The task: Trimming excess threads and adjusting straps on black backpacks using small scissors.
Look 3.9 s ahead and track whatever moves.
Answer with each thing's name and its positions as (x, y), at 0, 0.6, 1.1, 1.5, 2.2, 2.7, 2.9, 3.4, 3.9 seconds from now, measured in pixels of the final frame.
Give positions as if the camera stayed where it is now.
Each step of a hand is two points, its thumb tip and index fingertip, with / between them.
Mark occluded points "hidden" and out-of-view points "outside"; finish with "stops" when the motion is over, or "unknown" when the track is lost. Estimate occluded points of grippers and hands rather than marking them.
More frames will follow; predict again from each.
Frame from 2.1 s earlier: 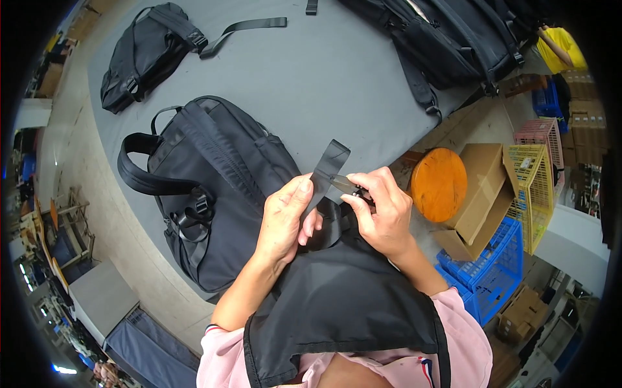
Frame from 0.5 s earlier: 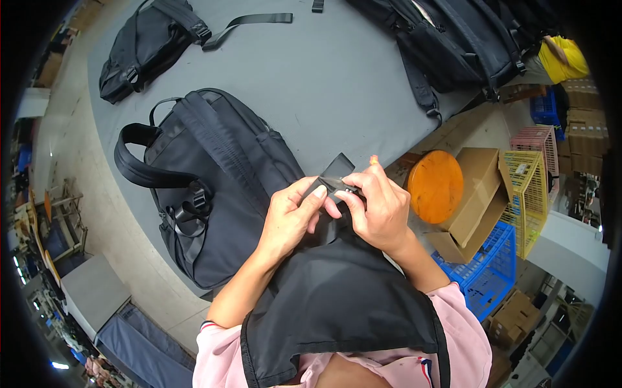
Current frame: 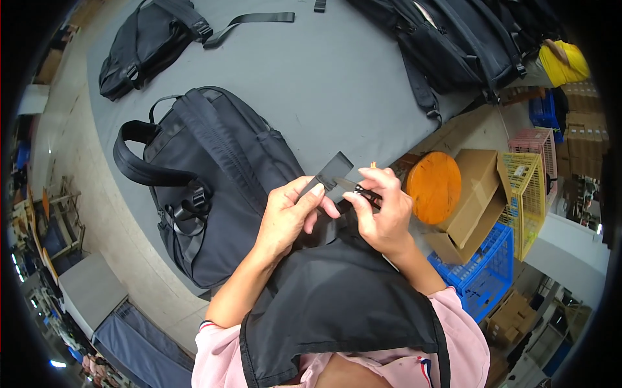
black backpack: (224, 187) (206, 191) (195, 187) (207, 174) (196, 154) (194, 154) (194, 154) (194, 157) (199, 169)
small thread snips with orange cord: (358, 190) (375, 146) (255, 141) (288, 149) (194, 84) (189, 86) (190, 86) (211, 148) (221, 118)
left hand: (320, 183)/(334, 189) (353, 241)/(346, 206) (145, 176)/(120, 169) (126, 162)/(118, 146) (177, 83)/(186, 79) (177, 86)/(184, 78) (176, 86)/(183, 78) (196, 79)/(200, 79) (211, 93)/(213, 93)
right hand: (346, 193)/(364, 171) (363, 150)/(376, 127) (236, 151)/(243, 139) (275, 169)/(288, 158) (194, 87)/(196, 78) (189, 91)/(188, 83) (190, 89)/(189, 82) (219, 153)/(203, 115) (216, 127)/(210, 105)

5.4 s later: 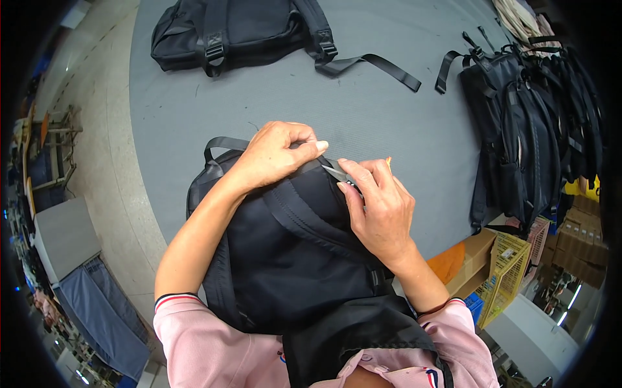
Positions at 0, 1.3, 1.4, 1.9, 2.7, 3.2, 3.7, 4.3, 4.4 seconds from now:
black backpack: (287, 242) (286, 243) (287, 242) (284, 245) (288, 254) (287, 253) (281, 249) (263, 277) (269, 273)
small thread snips with orange cord: (344, 178) (338, 175) (334, 172) (352, 188) (345, 187) (362, 185) (377, 193) (404, 255) (412, 216)
left hand: (325, 145)/(308, 157) (326, 146)/(312, 164) (329, 147)/(314, 166) (325, 146)/(310, 167) (335, 161)/(316, 176) (333, 164)/(315, 178) (333, 153)/(317, 162) (168, 298)/(194, 282) (161, 270)/(189, 274)
right hand: (344, 184)/(345, 163) (328, 184)/(333, 165) (330, 181)/(335, 164) (346, 192)/(353, 177) (351, 196)/(354, 180) (358, 196)/(361, 180) (362, 195)/(370, 179) (388, 262)/(394, 262) (387, 227)/(387, 228)

